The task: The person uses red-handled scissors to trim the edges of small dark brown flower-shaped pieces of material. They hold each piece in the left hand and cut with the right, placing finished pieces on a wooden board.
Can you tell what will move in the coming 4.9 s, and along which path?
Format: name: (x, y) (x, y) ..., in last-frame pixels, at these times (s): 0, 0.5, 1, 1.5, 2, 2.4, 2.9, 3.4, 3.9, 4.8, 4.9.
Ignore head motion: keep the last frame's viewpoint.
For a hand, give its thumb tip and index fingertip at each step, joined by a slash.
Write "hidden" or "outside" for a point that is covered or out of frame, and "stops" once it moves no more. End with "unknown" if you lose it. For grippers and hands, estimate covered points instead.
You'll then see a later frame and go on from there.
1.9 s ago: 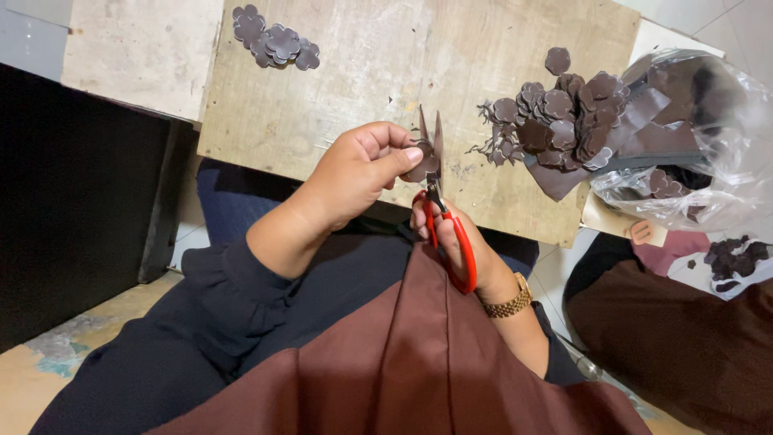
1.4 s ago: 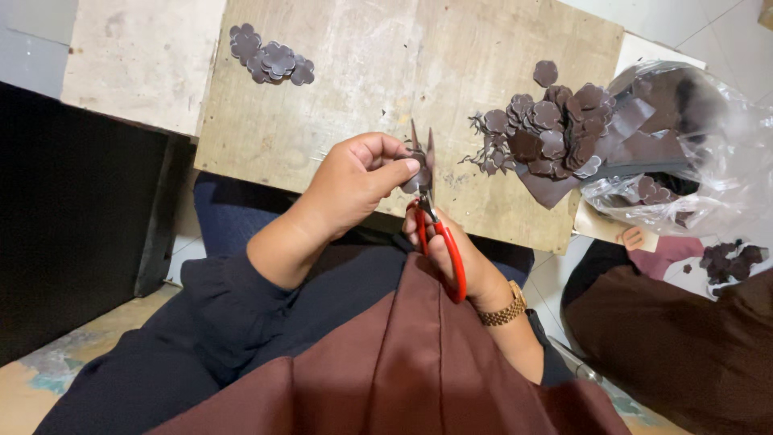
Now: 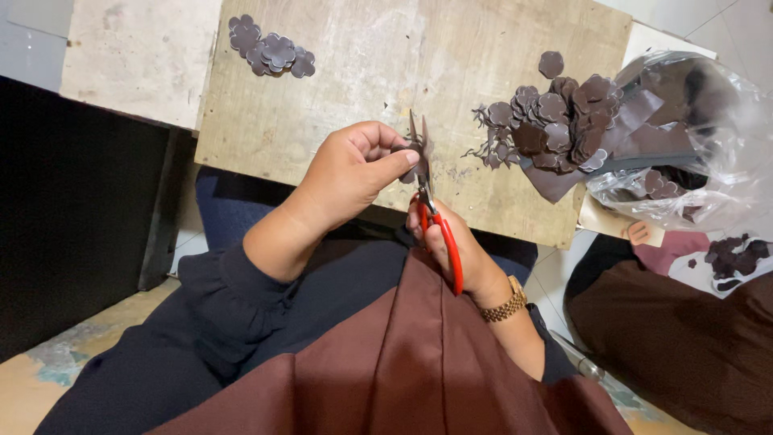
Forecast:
dark brown flower-shaped piece: (411, 163) (412, 171) (407, 156) (405, 155) (412, 159) (416, 167) (425, 172) (430, 172) (424, 173) (415, 175) (413, 176)
left hand: (411, 156)/(410, 152) (413, 165)/(414, 161) (411, 165)/(404, 140) (407, 168)/(397, 130) (412, 160)/(407, 153) (418, 163)/(419, 160) (423, 175)/(424, 167) (428, 167)/(427, 168) (422, 166)/(423, 163) (412, 162)/(413, 165) (411, 162)/(412, 165)
right hand: (433, 232)/(406, 214) (442, 244)/(403, 219) (438, 242)/(402, 211) (436, 240)/(406, 224) (443, 241)/(404, 214) (450, 241)/(406, 209) (449, 237)/(409, 212) (447, 230)/(414, 210) (445, 224)/(412, 210) (435, 226)/(412, 229) (439, 232)/(408, 224)

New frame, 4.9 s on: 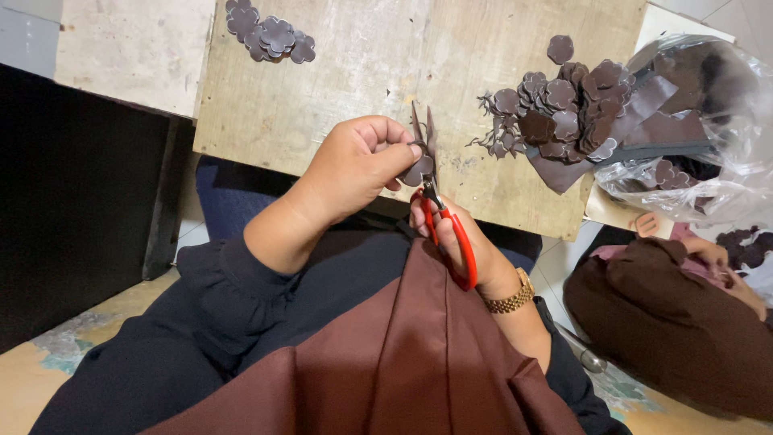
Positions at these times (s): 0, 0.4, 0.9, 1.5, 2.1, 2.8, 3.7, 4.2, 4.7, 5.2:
red-handled scissors: (431, 192) (429, 193) (430, 191) (432, 191) (462, 169) (432, 183) (432, 189) (433, 184) (462, 163) (488, 141)
dark brown flower-shaped piece: (417, 163) (414, 163) (416, 162) (418, 162) (410, 154) (403, 127) (410, 146) (414, 143) (419, 141) (431, 165)
left hand: (415, 149)/(417, 153) (413, 148)/(415, 151) (416, 147)/(418, 153) (417, 147)/(419, 151) (415, 146)/(421, 136) (404, 118)/(392, 77) (413, 139)/(401, 92) (417, 138)/(405, 94) (405, 136)/(406, 91) (420, 160)/(413, 89)
right hand: (444, 222)/(411, 213) (446, 228)/(406, 204) (447, 225)/(409, 207) (442, 217)/(412, 217) (474, 195)/(427, 190) (453, 227)/(414, 215) (443, 220)/(411, 212) (435, 204)/(418, 221) (484, 189)/(429, 195) (431, 175)/(449, 166)

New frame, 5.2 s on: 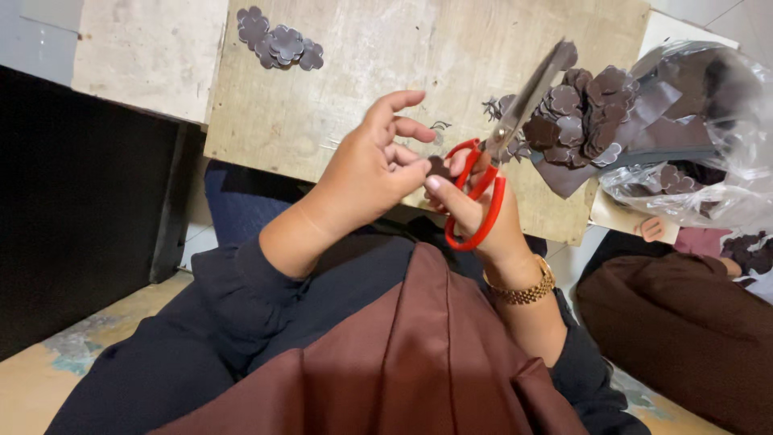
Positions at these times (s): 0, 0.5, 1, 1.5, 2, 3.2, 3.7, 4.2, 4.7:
red-handled scissors: (493, 147) (454, 162) (439, 186) (438, 191) (438, 191) (433, 191) stops
dark brown flower-shaped piece: (436, 170) (410, 121) (417, 125) (422, 137) (423, 138) (417, 117) (425, 135) stops
left hand: (426, 166)/(419, 97) (409, 128)/(413, 115) (415, 137)/(403, 89) (420, 148)/(407, 92) (423, 151)/(407, 95) (406, 132)/(406, 104) (412, 149)/(392, 113) (411, 148)/(384, 119) (411, 144)/(378, 123)
right hand: (436, 181)/(454, 172) (417, 193)/(431, 187) (431, 223)/(413, 200) (439, 225)/(412, 199) (447, 220)/(416, 202) (439, 220)/(408, 209) (438, 230)/(407, 219) (440, 225)/(418, 233) (436, 218)/(420, 230)

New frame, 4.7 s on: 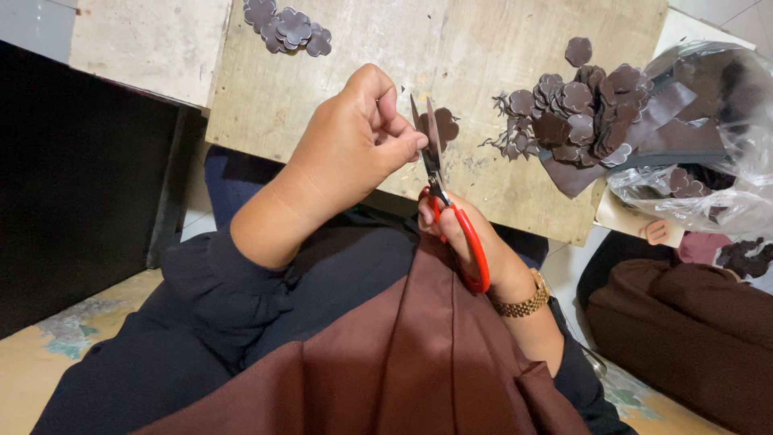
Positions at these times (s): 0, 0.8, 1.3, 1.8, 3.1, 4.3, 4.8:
red-handled scissors: (437, 187) (442, 186) (471, 162) (538, 133) (544, 148) (462, 176) (454, 178)
dark brown flower-shaped piece: (437, 129) (442, 131) (428, 107) (443, 136) (440, 144) (429, 123) (431, 116)
left hand: (420, 136)/(388, 114) (424, 139)/(394, 118) (418, 121)/(412, 112) (434, 149)/(423, 141) (440, 154)/(442, 150) (424, 135)/(429, 128) (424, 130)/(413, 108)
right hand: (443, 213)/(426, 224) (442, 215)/(426, 216) (437, 180)/(446, 177) (458, 158)/(480, 147) (469, 173)/(492, 166) (436, 215)/(441, 183) (466, 215)/(430, 177)

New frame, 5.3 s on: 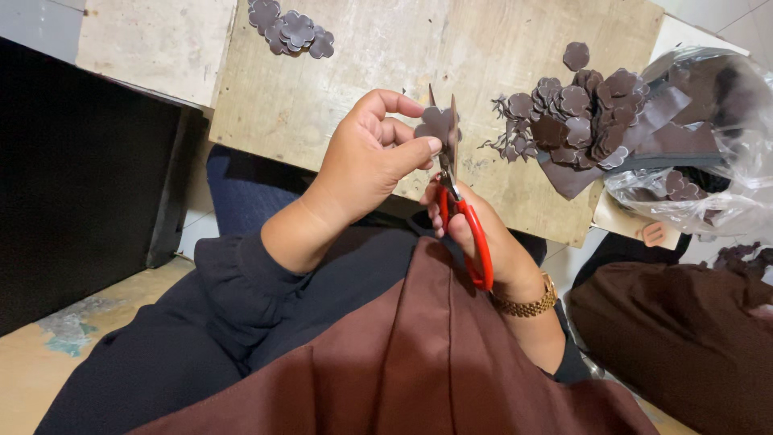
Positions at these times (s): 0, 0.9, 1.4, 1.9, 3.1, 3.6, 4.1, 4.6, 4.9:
red-handled scissors: (448, 179) (450, 178) (548, 152) (544, 154) (454, 179) (447, 180) stops
dark brown flower-shaped piece: (437, 128) (441, 128) (453, 151) (453, 170) (415, 128) (427, 131) (435, 145) stops
left hand: (431, 143)/(420, 111) (435, 138)/(425, 131) (445, 162)/(437, 154) (451, 183)/(454, 173) (423, 133)/(428, 123) (428, 130)/(427, 134) (436, 144)/(437, 147) stops
right hand: (461, 223)/(423, 193) (468, 218)/(420, 198) (468, 174)/(489, 166) (467, 183)/(489, 169) (432, 213)/(429, 188) (429, 208)/(423, 187) (446, 209)/(419, 194) (450, 208)/(418, 186) (450, 207)/(418, 184)

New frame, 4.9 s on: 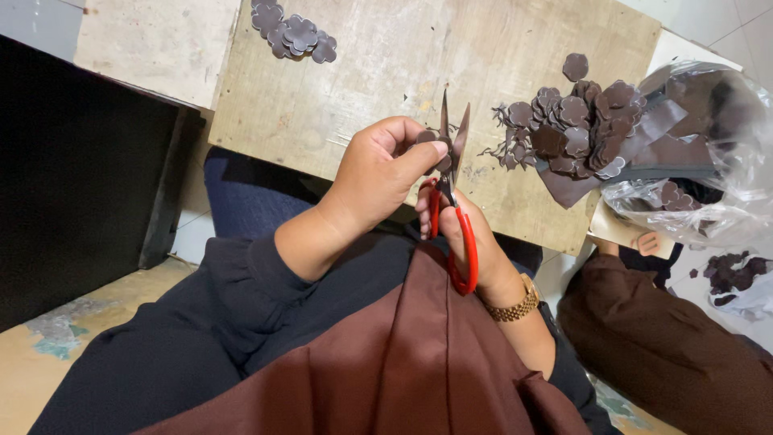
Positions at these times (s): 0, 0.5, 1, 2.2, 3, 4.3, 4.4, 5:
red-handled scissors: (446, 186) (445, 185) (447, 184) (437, 190) (436, 191) (441, 189) (442, 189) (463, 182)
dark brown flower-shaped piece: (434, 151) (434, 150) (434, 152) (411, 148) (408, 141) (420, 136) (420, 136) (420, 127)
left hand: (439, 147)/(438, 153) (438, 146)/(439, 151) (437, 146)/(438, 151) (421, 147)/(421, 150) (419, 142)/(420, 145) (423, 142)/(429, 147) (422, 141)/(430, 144) (420, 130)/(430, 135)
right hand: (450, 212)/(418, 189) (449, 204)/(419, 206) (448, 199)/(423, 212) (439, 210)/(424, 226) (435, 210)/(423, 225) (442, 205)/(428, 221) (442, 206)/(428, 222) (464, 198)/(437, 205)

